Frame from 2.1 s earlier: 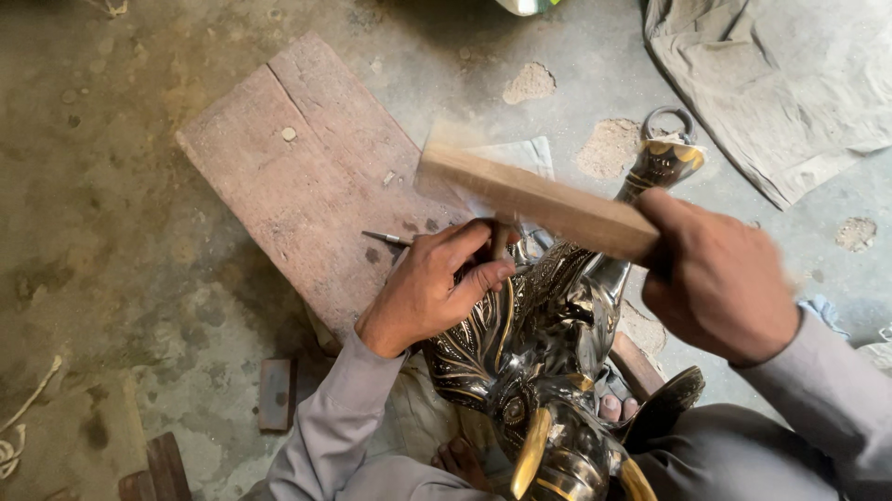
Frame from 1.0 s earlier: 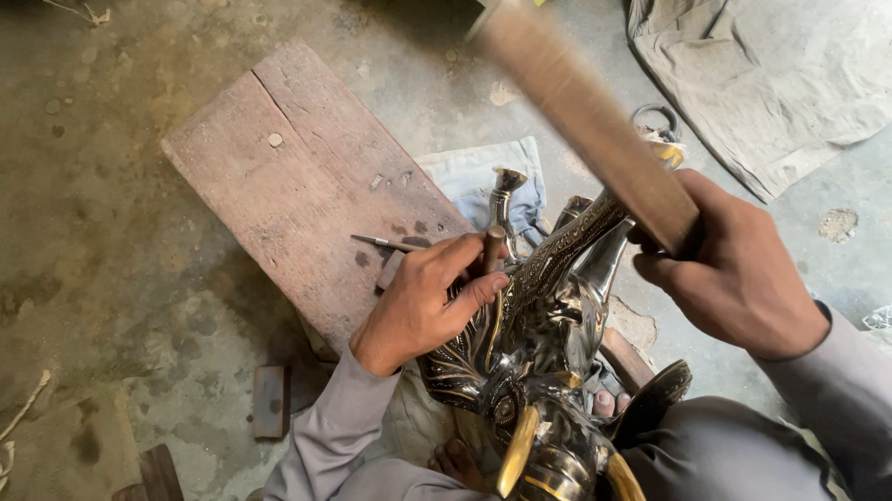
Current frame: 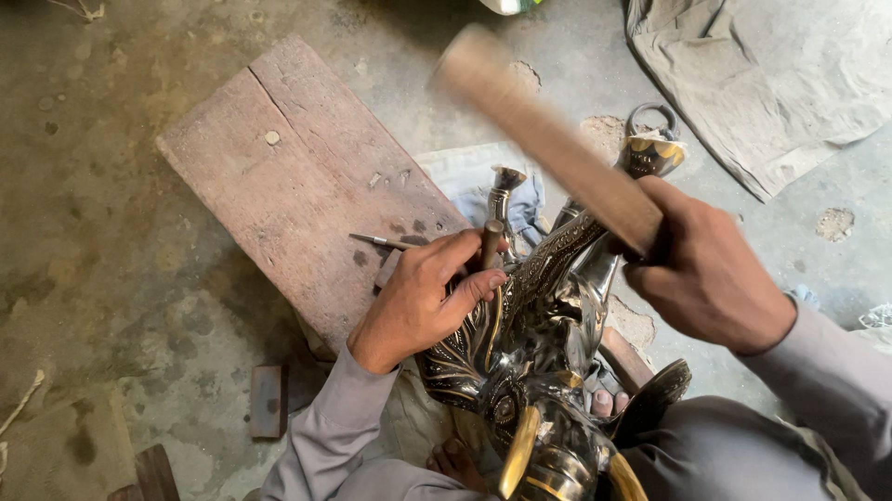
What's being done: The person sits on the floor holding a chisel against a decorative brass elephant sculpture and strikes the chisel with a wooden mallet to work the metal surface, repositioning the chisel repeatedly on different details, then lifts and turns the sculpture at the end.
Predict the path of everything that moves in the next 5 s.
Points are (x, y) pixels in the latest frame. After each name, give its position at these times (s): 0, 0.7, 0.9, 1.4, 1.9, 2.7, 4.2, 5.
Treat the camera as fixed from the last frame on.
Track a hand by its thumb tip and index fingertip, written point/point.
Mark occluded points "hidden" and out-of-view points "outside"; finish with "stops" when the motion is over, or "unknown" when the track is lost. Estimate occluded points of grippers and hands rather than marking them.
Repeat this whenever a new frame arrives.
wooden mallet stick: (578, 170) (570, 223) (576, 184) (611, 211) (568, 137) (548, 167) (577, 191) (589, 195)
metal chisel: (491, 253) (490, 255) (489, 261) (422, 233) (445, 243) (448, 245) (460, 243) (467, 245)
left hand: (503, 277)/(498, 249) (500, 277)/(485, 266) (501, 284)/(495, 249) (447, 248)/(433, 218) (466, 245)/(448, 227) (470, 246)/(458, 232) (480, 253)/(466, 231) (486, 255)/(471, 240)
right hand: (627, 267)/(613, 214) (645, 266)/(625, 226) (642, 267)/(626, 219) (670, 296)/(664, 238) (663, 207)/(667, 133) (590, 155)/(582, 142) (622, 182)/(629, 177) (652, 183)/(646, 192)

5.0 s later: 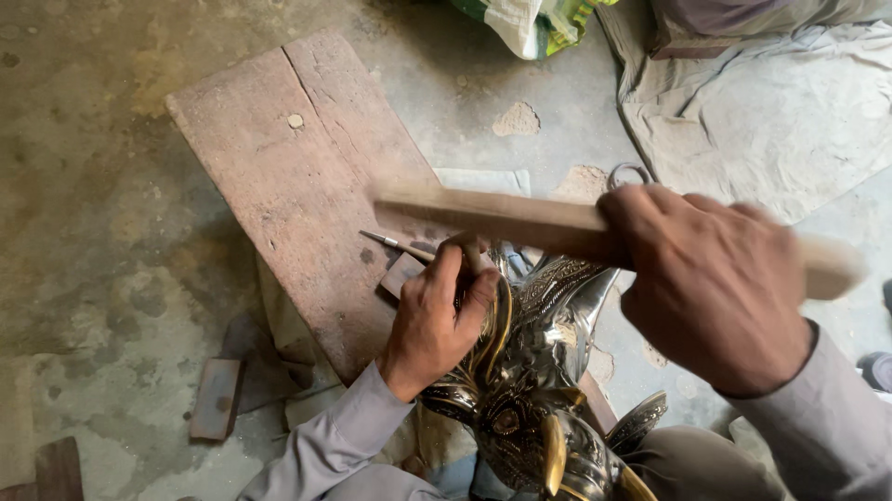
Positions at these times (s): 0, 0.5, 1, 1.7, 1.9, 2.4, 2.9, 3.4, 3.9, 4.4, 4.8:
wooden mallet stick: (592, 232) (600, 228) (588, 230) (568, 209) (579, 221) (562, 201) (568, 231) (590, 246) (588, 247) (577, 248) (621, 286)
metal chisel: (475, 260) (475, 264) (476, 266) (480, 269) (483, 271) (486, 275) (488, 277) (488, 282) (488, 284) (486, 286) (486, 292)
left hand: (492, 272)/(479, 256) (494, 276)/(482, 256) (496, 277)/(485, 250) (499, 282)/(488, 257) (499, 284)/(490, 256) (502, 288)/(493, 258) (505, 291)/(497, 260) (505, 296)/(497, 267) (504, 301)/(496, 276) (500, 301)/(496, 270) (497, 304)/(484, 302)
right hand: (651, 231)/(644, 237) (638, 228)/(637, 223) (659, 247)/(642, 230) (649, 227)/(628, 208) (649, 231)/(630, 218) (644, 244)/(623, 206) (645, 258)/(635, 251) (649, 259)/(633, 243) (652, 265)/(630, 239) (640, 257)/(628, 237) (690, 295)/(677, 284)

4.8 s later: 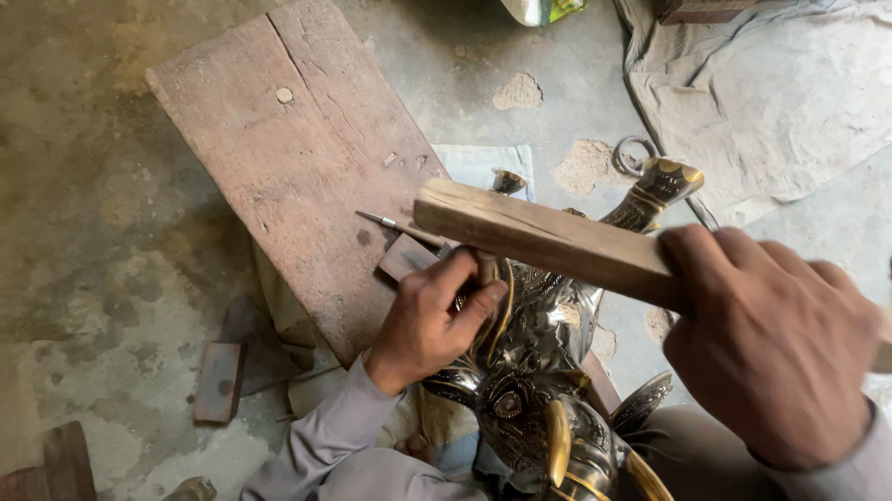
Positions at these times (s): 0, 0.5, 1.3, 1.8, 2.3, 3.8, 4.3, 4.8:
wooden mallet stick: (627, 264) (651, 239) (705, 181) (631, 121) (649, 160) (645, 145) (653, 176) (629, 157)
metal chisel: (488, 273) (370, 240) (463, 193) (475, 188) (480, 189) (477, 199) (475, 208) (471, 212)
left hand: (499, 285)/(486, 283) (394, 244)/(381, 234) (486, 217)/(463, 194) (495, 215)/(472, 188) (499, 218)/(476, 189) (494, 225)/(472, 197) (493, 232)/(470, 204) (489, 238)/(464, 214)
right hand: (699, 273)/(686, 261) (692, 337)/(707, 275) (684, 296)/(744, 217) (727, 169)/(707, 117) (745, 192)/(709, 142) (753, 198)/(743, 132) (748, 218)/(718, 147) (720, 221)/(713, 146)

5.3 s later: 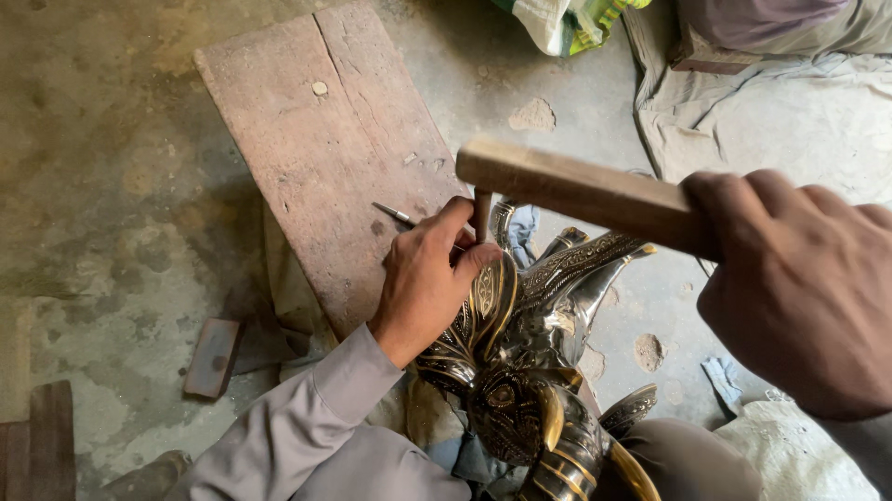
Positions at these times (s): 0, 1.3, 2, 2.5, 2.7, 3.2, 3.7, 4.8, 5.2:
wooden mallet stick: (648, 209) (629, 207) (607, 210) (581, 196) (582, 192) (594, 210) (613, 236) (586, 232) (574, 234)
metal chisel: (481, 223) (468, 236) (470, 244) (473, 252) (471, 251) (467, 256) (466, 265) (479, 280) (483, 283)
left hand: (498, 248)/(472, 222) (495, 256)/(452, 249) (490, 261)/(465, 251) (494, 269)/(465, 262) (491, 270)/(463, 264) (489, 274)/(462, 270) (492, 283)/(464, 275) (496, 296)/(481, 274) (499, 298)/(483, 278)
right hand: (728, 240)/(710, 186) (706, 248)/(680, 171) (688, 233)/(675, 177) (681, 245)/(677, 184) (685, 243)/(676, 186) (685, 245)/(679, 199) (699, 268)/(671, 220) (671, 266)/(656, 209) (651, 273)/(634, 218)

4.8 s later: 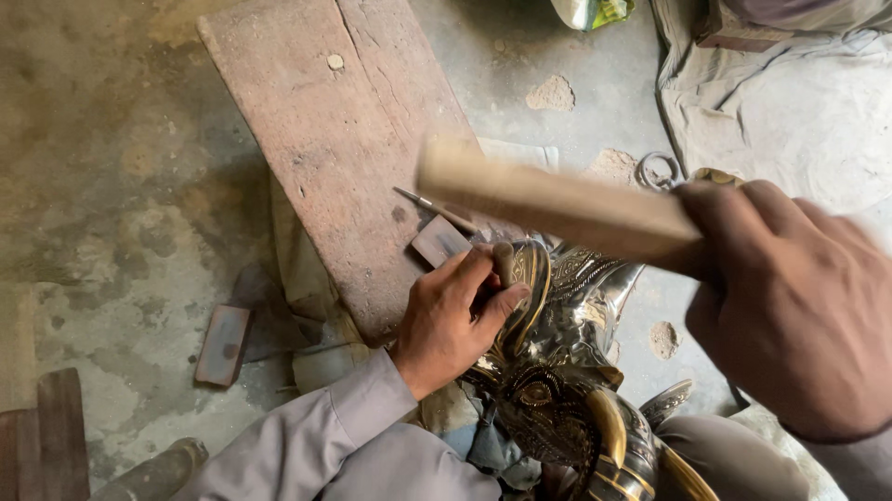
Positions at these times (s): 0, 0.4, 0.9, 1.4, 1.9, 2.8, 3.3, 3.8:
wooden mallet stick: (620, 220) (610, 223) (655, 267) (674, 232) (634, 127) (612, 115) (603, 108) (605, 134)
metal chisel: (505, 270) (509, 273) (476, 250) (498, 211) (494, 208) (504, 215) (508, 221) (513, 225)
left hand: (523, 287)/(506, 263) (525, 289)/(507, 268) (507, 263)/(489, 258) (524, 222)/(490, 219) (522, 221)/(485, 221) (528, 228)/(502, 220) (532, 240)/(502, 235) (535, 243)/(506, 231)
right hand: (712, 257)/(699, 198) (692, 266)/(678, 208) (733, 318)/(719, 253) (742, 297)/(755, 239) (716, 144)/(727, 129) (718, 158)/(725, 120) (712, 177)/(708, 134) (712, 179)/(694, 136)

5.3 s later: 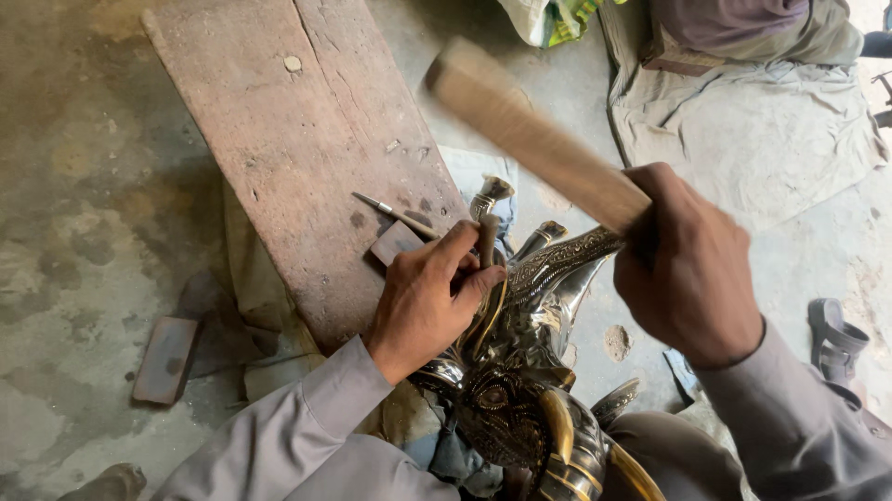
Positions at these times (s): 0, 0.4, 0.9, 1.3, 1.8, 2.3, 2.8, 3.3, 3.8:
wooden mallet stick: (571, 170) (587, 221) (632, 201) (636, 217) (613, 263) (630, 209) (620, 192) (635, 159) (629, 169)
metal chisel: (486, 248) (497, 256) (507, 264) (511, 270) (513, 278) (439, 201) (485, 204) (482, 208) (483, 212)
left hand: (501, 270)/(480, 247) (511, 280)/(496, 254) (516, 293)/(498, 265) (515, 302)/(503, 274) (508, 312)/(505, 282) (468, 222)/(450, 208) (510, 223)/(481, 200) (511, 227)/(480, 216) (513, 232)/(477, 221)
right hand: (637, 225)/(622, 181) (664, 255)/(642, 213) (683, 290)/(696, 238) (662, 296)/(674, 242) (667, 300)/(657, 259) (682, 283)/(686, 247) (678, 247)/(674, 209) (700, 169)/(689, 143) (695, 187)/(684, 151)

